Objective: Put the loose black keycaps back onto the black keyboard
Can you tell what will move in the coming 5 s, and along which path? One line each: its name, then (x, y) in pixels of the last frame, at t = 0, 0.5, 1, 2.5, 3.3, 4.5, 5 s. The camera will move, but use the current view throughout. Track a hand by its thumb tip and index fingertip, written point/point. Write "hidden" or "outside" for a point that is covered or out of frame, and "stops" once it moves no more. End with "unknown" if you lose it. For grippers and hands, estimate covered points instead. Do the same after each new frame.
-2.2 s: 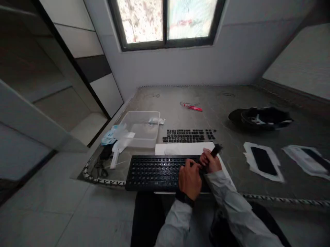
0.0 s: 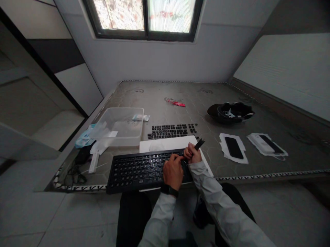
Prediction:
black keycap puller brush tool: (197, 145) (196, 153) (194, 160) (193, 151) (205, 124) (205, 121) (209, 127)
small black keycap: hidden hidden hidden (181, 155) (200, 128) (198, 127) hidden
left hand: (179, 161)/(184, 159) (180, 161)/(183, 161) (181, 162)/(183, 161) (180, 158)/(178, 156) (181, 161)/(183, 165) (183, 162)/(183, 166) (181, 160)/(182, 161)

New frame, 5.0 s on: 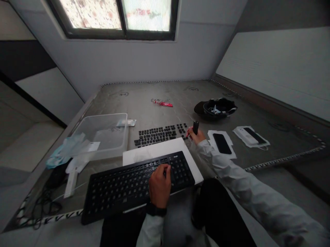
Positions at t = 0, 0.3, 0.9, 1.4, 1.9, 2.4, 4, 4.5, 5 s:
black keycap puller brush tool: (195, 128) (204, 155) (227, 221) (231, 224) (208, 190) (188, 160) hidden (173, 152) (185, 158)
left hand: (169, 168)/(170, 168) (168, 168)/(170, 169) (171, 175)/(171, 168) (168, 174)/(169, 168) (168, 176)/(170, 170) (168, 177)/(171, 171) (165, 174)/(168, 167) (167, 173)/(169, 170) (165, 166)/(167, 165)
right hand: (189, 127)/(188, 131) (196, 152)/(192, 155) (231, 211)/(222, 211) (234, 213)/(222, 211) (203, 188)/(194, 190) (181, 159)/(177, 162) unknown

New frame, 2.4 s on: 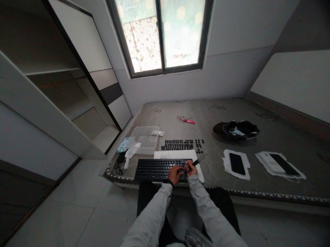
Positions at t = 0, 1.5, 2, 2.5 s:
black keycap puller brush tool: (195, 163) hidden (186, 157) (189, 159)
left hand: (181, 173)/(184, 170) (180, 171)/(183, 168) (181, 171)/(183, 169) (178, 161)/(180, 162)

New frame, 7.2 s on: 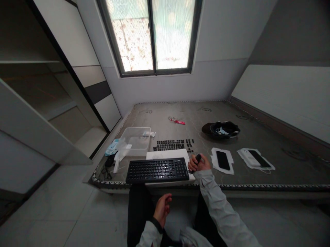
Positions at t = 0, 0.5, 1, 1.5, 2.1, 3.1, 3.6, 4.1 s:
black keycap puller brush tool: (198, 159) (194, 162) (193, 164) (192, 162) (192, 181) (194, 205) (193, 208) (209, 205)
left hand: (167, 195)/(170, 195) (168, 196)/(170, 196) (166, 196)/(167, 198) (168, 195)/(169, 196) (172, 193)/(173, 196) (204, 222)/(190, 197) (192, 204)/(189, 202) (199, 212)/(197, 210)
right hand: (200, 154)/(197, 163) (197, 155)/(194, 161) (187, 162)/(192, 166) (187, 162)/(191, 165) (185, 181)/(183, 178) (194, 207)/(197, 189) (197, 213)/(191, 197) (212, 201)/(206, 200)

